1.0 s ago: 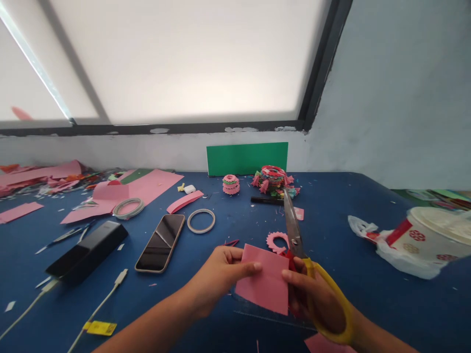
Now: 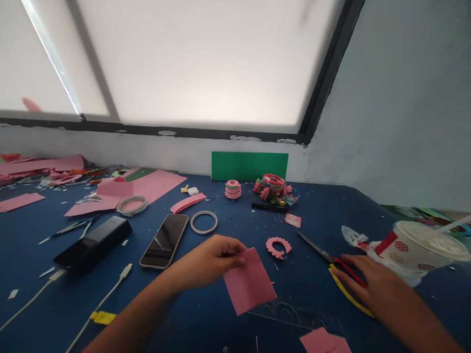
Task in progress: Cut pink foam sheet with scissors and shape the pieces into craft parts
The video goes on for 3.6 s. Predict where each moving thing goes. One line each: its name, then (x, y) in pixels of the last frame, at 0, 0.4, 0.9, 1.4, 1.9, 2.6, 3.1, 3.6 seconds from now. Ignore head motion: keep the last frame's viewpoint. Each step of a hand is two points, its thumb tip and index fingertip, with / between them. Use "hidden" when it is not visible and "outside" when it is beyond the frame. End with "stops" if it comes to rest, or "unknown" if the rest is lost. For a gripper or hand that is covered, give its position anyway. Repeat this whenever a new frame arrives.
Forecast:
square pink foam sheet: (249, 280) (241, 311) (253, 308) (256, 303) (255, 297) (256, 291) stops
clear plastic ruler: (294, 315) (285, 303) (293, 282) (289, 285) (286, 270) (280, 256) stops
left hand: (248, 258)/(253, 267) (248, 291)/(247, 295) (253, 288)/(252, 289) (256, 334)/(252, 304) (266, 305)/(271, 295) (267, 300)/(273, 292) (266, 299)/(273, 292) (264, 298)/(272, 293)
right hand: (328, 271)/(334, 259) (285, 319)/(281, 302) (302, 299)/(290, 273) (298, 309)/(277, 287) (292, 305)/(277, 285) (295, 297)/(279, 282) stops

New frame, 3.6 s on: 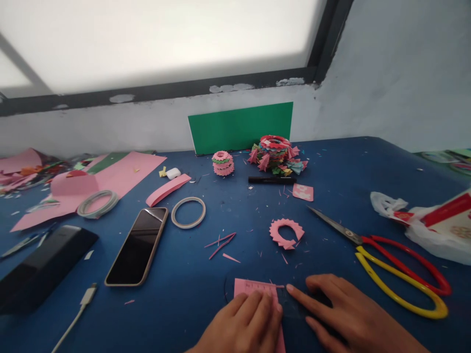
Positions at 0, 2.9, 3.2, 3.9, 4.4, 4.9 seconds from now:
clear plastic ruler: (296, 301) hidden outside (276, 332) (276, 337) (289, 313)
blue and silver drawing compass: (29, 241) (170, 150) (196, 176) (267, 246) (266, 248) (396, 336)
right hand: (316, 312)/(289, 289) (81, 141)/(59, 140) unknown

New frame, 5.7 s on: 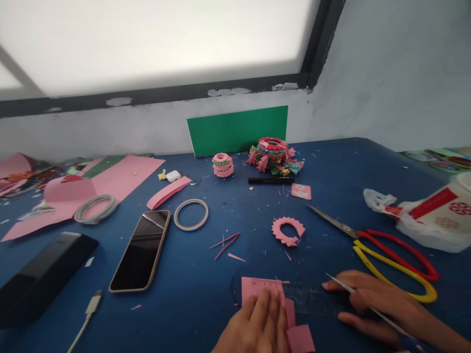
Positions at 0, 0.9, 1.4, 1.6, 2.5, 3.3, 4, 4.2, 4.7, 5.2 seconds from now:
clear plastic ruler: (309, 299) (308, 300) (308, 301) (309, 300) (306, 309) (306, 309) (314, 307) (313, 306) (311, 308) (322, 310)
blue and silver drawing compass: (394, 333) (397, 342) (397, 341) (402, 335) (266, 246) (263, 252) (255, 260) (274, 240) (267, 239) (239, 252)
left hand: (278, 322)/(285, 307) (280, 325)/(286, 307) (278, 325)/(287, 306) (280, 324)/(287, 305) (281, 331)/(287, 305) (280, 329)/(286, 305) (282, 332)/(283, 314) (284, 333)/(288, 305) (285, 339)/(290, 315) (280, 332)/(281, 324)
right hand: (340, 313)/(360, 323) (342, 311)/(361, 322) (340, 310)/(363, 319) (349, 298)/(359, 309) (247, 260)/(262, 282) (243, 265)/(273, 280) (243, 267)/(265, 285) (252, 250)/(262, 274) (255, 257)/(279, 268) (275, 289)/(272, 268)

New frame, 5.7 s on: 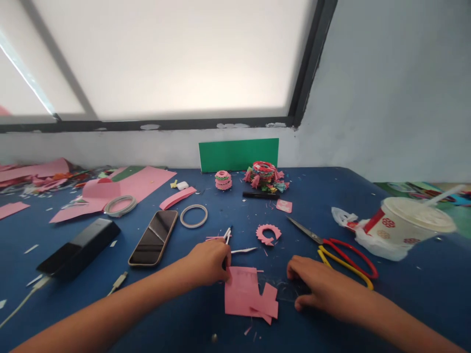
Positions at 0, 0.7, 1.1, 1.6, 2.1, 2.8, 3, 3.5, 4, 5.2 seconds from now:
square pink foam sheet: (242, 291) (244, 280) (248, 278) (246, 272) stops
clear plastic ruler: (293, 292) (292, 291) (283, 290) (276, 278) stops
left hand: (230, 281)/(229, 268) (257, 258)/(265, 263) (251, 272)/(256, 275) (257, 288)/(261, 285) (258, 289)/(264, 284) (258, 287)/(265, 283) (258, 287)/(265, 283) (256, 290)/(265, 284) stops
right hand: (301, 306)/(293, 285) (302, 297)/(275, 278) (299, 297)/(271, 280) (296, 293)/(271, 274) (298, 294)/(272, 273) stops

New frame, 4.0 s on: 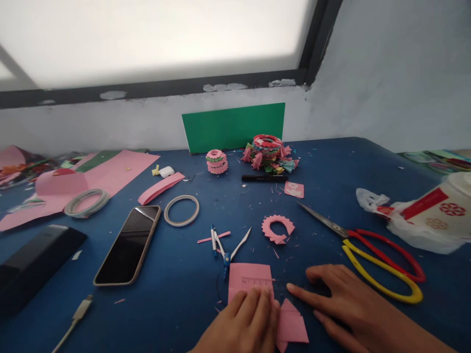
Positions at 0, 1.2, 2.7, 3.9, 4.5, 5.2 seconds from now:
clear plastic ruler: (291, 293) (292, 294) (295, 298) (294, 295) (296, 295) (310, 310)
blue and silver drawing compass: (226, 248) (226, 248) (219, 237) (255, 242) (280, 247) (337, 231)
left hand: (270, 324)/(279, 303) (269, 324)/(279, 305) (267, 330)/(278, 306) (273, 337)/(279, 303) (272, 338)/(280, 304) (251, 307)/(259, 268)
right hand: (322, 310)/(289, 287) (321, 309)/(289, 287) (239, 244)/(234, 245) (252, 266)/(252, 273) (279, 267)/(279, 279) (348, 254)/(343, 257)

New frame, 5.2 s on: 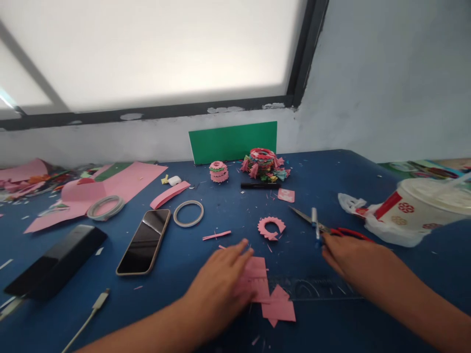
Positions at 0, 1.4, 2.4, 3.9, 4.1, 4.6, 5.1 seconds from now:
square pink foam sheet: (251, 279) (235, 261) stops
clear plastic ruler: (296, 289) (301, 280) (279, 269) (270, 264) stops
blue and silver drawing compass: (317, 226) (335, 305) (305, 287) hidden hidden hidden hidden
left hand: (249, 289)/(255, 258) (222, 272)/(214, 251) (239, 301)/(244, 284) (249, 301)/(256, 284) (250, 303)/(256, 284) (247, 298)/(255, 283) (250, 304)/(255, 284)
right hand: (327, 245)/(325, 249) (330, 286)/(310, 286) (303, 275)/(282, 268) unknown

